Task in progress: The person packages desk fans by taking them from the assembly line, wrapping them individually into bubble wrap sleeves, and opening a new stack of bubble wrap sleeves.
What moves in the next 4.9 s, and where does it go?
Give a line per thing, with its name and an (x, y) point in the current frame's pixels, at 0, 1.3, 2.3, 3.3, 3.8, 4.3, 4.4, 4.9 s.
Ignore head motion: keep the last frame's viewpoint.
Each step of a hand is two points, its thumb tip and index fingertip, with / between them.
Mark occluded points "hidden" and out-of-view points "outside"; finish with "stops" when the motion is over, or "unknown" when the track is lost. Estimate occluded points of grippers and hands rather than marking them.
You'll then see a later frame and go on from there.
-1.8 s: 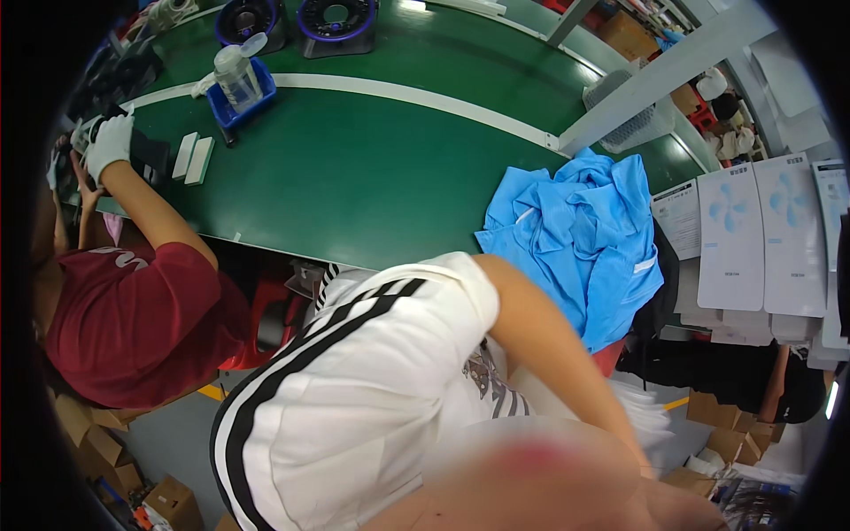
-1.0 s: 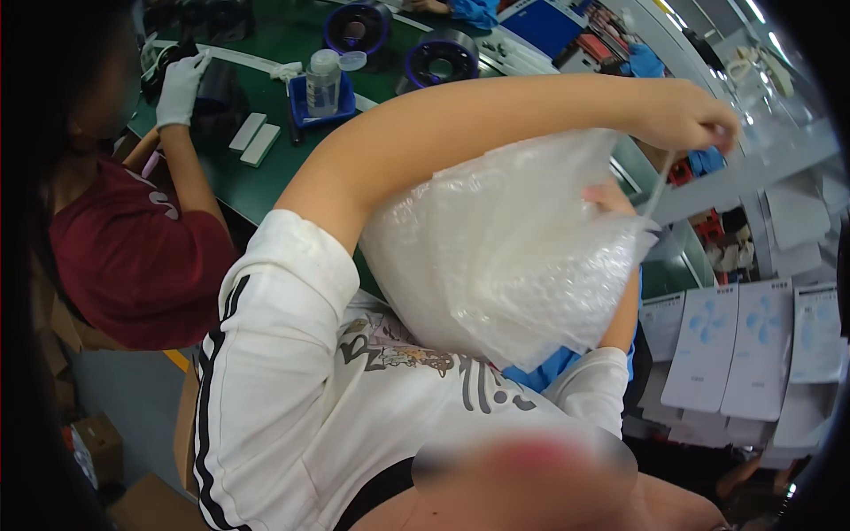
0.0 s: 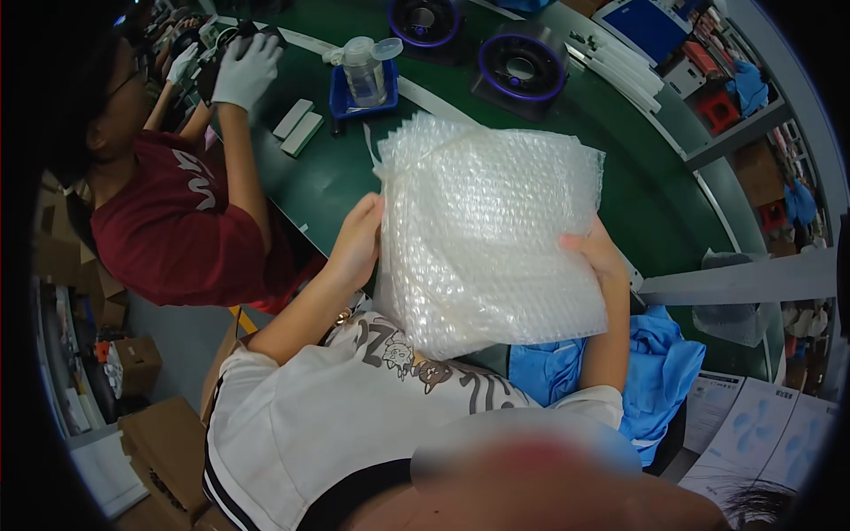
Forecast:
stack of bubble wrap sleeves: (489, 232) (480, 213) (494, 239) (500, 249) (512, 255) (502, 259) (503, 258) (511, 254)
thin plastic tie strip: (382, 173) (386, 179) (378, 135) (375, 154) (373, 163) (379, 159) (378, 151) hidden
left hand: (391, 202)/(403, 206) (379, 118)/(382, 116) (395, 160)/(400, 155) (405, 149)/(425, 149) (370, 137)/(366, 149) (385, 140)/(391, 149) (381, 127)/(388, 138) (430, 146)/(432, 157)
right hand: (561, 242)/(565, 195) (545, 236)/(550, 208) (582, 224)/(570, 197) (608, 216)/(587, 202) (607, 221)/(588, 208) (607, 222)/(589, 209) (608, 222)/(590, 208) (618, 231)/(602, 218)

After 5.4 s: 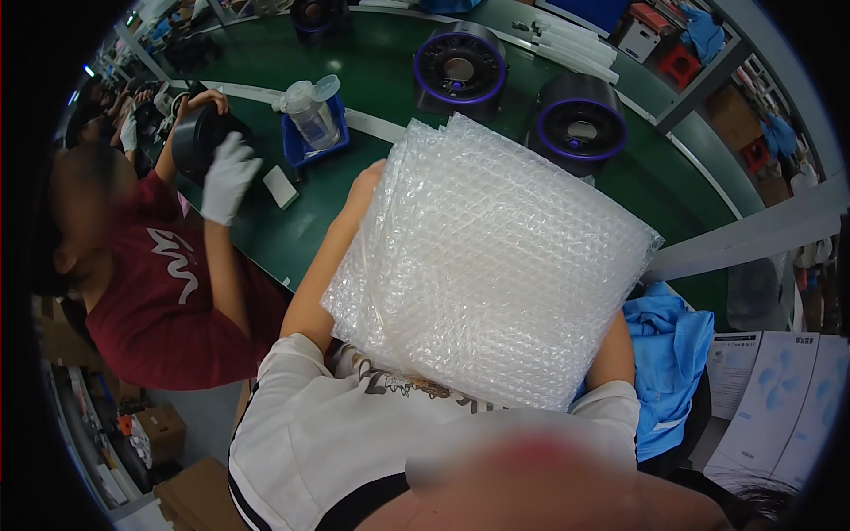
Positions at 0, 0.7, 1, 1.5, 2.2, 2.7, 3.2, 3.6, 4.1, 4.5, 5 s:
stack of bubble wrap sleeves: (489, 263) (479, 266) (484, 265) (455, 279) stops
thin plastic tie strip: hidden (325, 255) (264, 348) (431, 238) (699, 117) hidden hidden hidden hidden hidden hidden
black desk fan with purple ring: (580, 126) (580, 126) (580, 126) (580, 126) (580, 126) (580, 126) (629, 197) (697, 322) (659, 265) (731, 209) (666, 182)
bubble wrap sleeve: hidden hidden hidden hidden (496, 269) (462, 220) (457, 229) (544, 220) (631, 168) (717, 167) (667, 174)
bubble wrap sleeve: hidden hidden hidden hidden hidden hidden hidden hidden hidden (453, 280) (467, 242)
left hand: (397, 174)/(400, 174) (292, 175)/(294, 190) (102, 314)/(117, 328) (479, 13)/(517, 22) (614, 205)/(618, 192) (561, 295)/(549, 273) (543, 208)/(543, 191) (569, 124)/(567, 125) (658, 344)/(661, 352) (586, 265)/(588, 250) (539, 258)/(531, 248)
right hand: (600, 218)/(583, 207) (588, 214)/(571, 205) (583, 210)/(567, 202) (617, 184)/(611, 172) (738, 114)/(731, 112) (686, 105)/(712, 133) (640, 169)/(659, 133) (743, 242)/(782, 238) (690, 247)/(672, 207) (715, 150)/(761, 151) (676, 145)/(699, 136)

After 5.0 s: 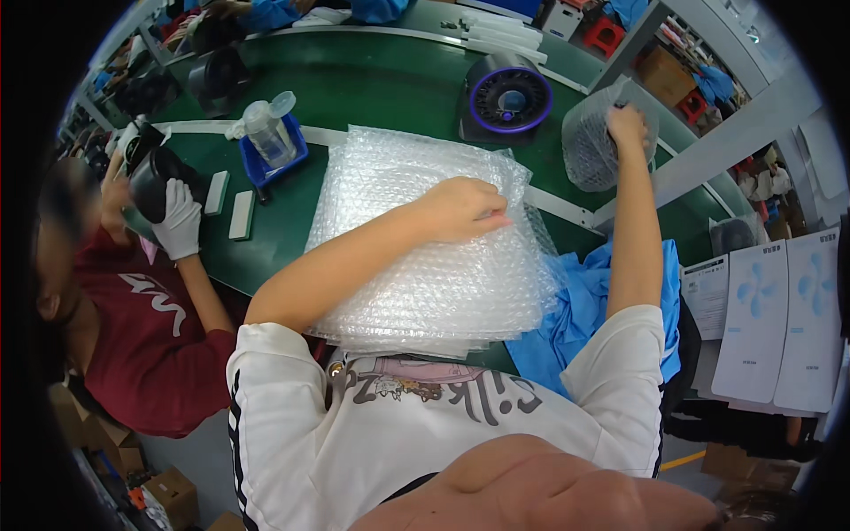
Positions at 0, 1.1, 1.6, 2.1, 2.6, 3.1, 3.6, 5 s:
black desk fan with purple ring: (604, 139) (647, 147) stops
bubble wrap sleeve: (604, 133) (652, 144) stops
black desk fan with purple ring: (509, 100) (633, 118) (640, 138) (578, 110) (582, 127) (595, 123) stops
bubble wrap sleeve: (438, 219) (446, 186) (561, 57) (582, 100) (580, 130) (597, 123) stops
left hand: (504, 224)/(495, 218) (490, 154)/(483, 137) (622, 88)/(617, 85) (645, 178)/(634, 167) (550, 167)/(545, 161) (530, 192)/(519, 183) (548, 195)/(538, 188) (542, 184)/(531, 177)
right hand: (608, 107)/(629, 95) (677, 153)/(699, 140) (674, 148)/(683, 138) (630, 125)/(627, 111) (575, 132)/(601, 110) (506, 144)/(505, 111) (253, 273)/(265, 246) (354, 112)/(361, 109)

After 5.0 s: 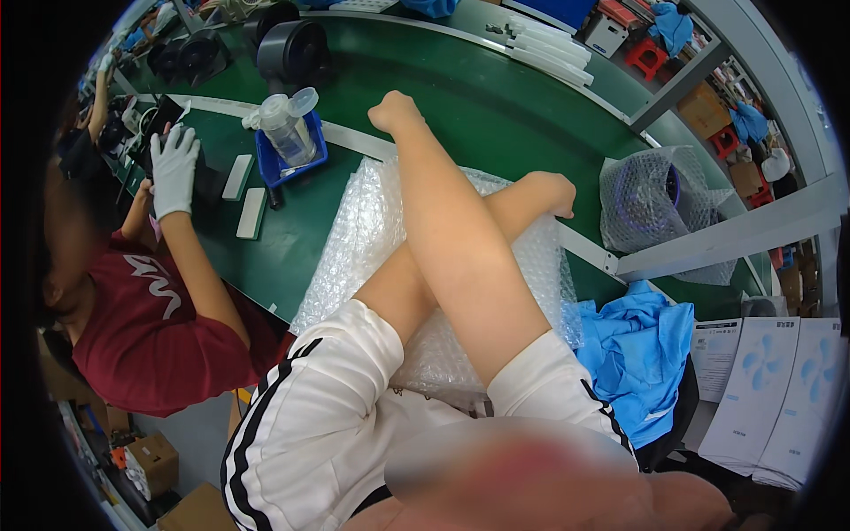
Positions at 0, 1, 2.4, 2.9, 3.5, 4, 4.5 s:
left hand: (571, 218)/(560, 207) (547, 191)/(550, 189) (540, 197)/(543, 192) (538, 196)/(542, 194) (540, 197)/(543, 192) (532, 190)/(535, 188) (534, 199)/(537, 195)
right hand: (379, 113)/(387, 110) (376, 111)/(385, 104) (373, 103)/(382, 99) (369, 104)/(375, 98) stops

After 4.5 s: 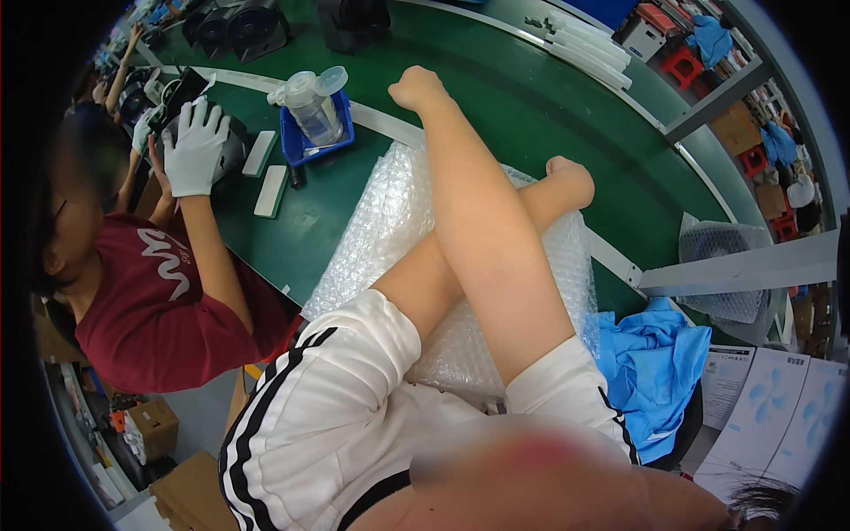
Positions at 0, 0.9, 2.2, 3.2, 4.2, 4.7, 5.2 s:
black desk fan: (353, 20) (353, 20) (353, 20) (429, 50) (431, 51) (406, 21) (725, 173)
left hand: (563, 201)/(566, 196) (561, 198)/(563, 197) (559, 192)/(564, 190) (567, 196)/(567, 194) (571, 194)/(572, 192) (612, 172)/(609, 166) (656, 85)/(690, 113)
right hand: (398, 93)/(404, 87) (391, 93)/(397, 87) (389, 95)/(393, 89) (428, 62)/(487, 48) (423, 62)/(481, 35) (396, 38)/(455, 1) (724, 230)/(771, 208)

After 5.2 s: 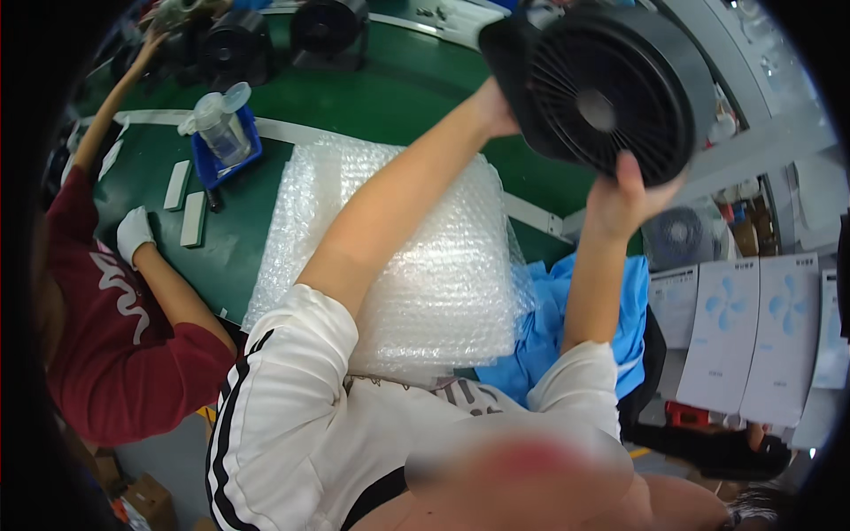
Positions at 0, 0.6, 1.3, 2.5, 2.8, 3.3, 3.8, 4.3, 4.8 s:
black desk fan: (611, 96) (658, 139) (689, 172) (555, 113) (483, 78) (522, 113) (575, 143) (574, 147) (590, 151)
bubble wrap sleeve: (412, 259) (412, 259) (396, 247) (551, 112) (474, 88) (526, 105) (578, 141) (578, 141) (592, 145)
black desk fan: (328, 29) (328, 29) (328, 29) (328, 29) (328, 29) (328, 29) (328, 29) (409, 44) (423, 43)
left hand: (541, 42)/(579, 62) (565, 50)/(597, 61) (466, 288)/(454, 256) (676, 237)/(679, 234) (677, 148)/(664, 133) (636, 73)/(621, 65) (562, 82)/(563, 67) (419, 84)/(412, 73) (407, 77)/(400, 71)
right hand: (625, 149)/(672, 124) (676, 213)/(687, 167) (725, 236)/(735, 201) (640, 173)/(641, 142) (577, 143)/(575, 123) (505, 165)/(532, 119) (582, 131)/(603, 124) (574, 142)/(607, 127) (581, 144)/(585, 145)

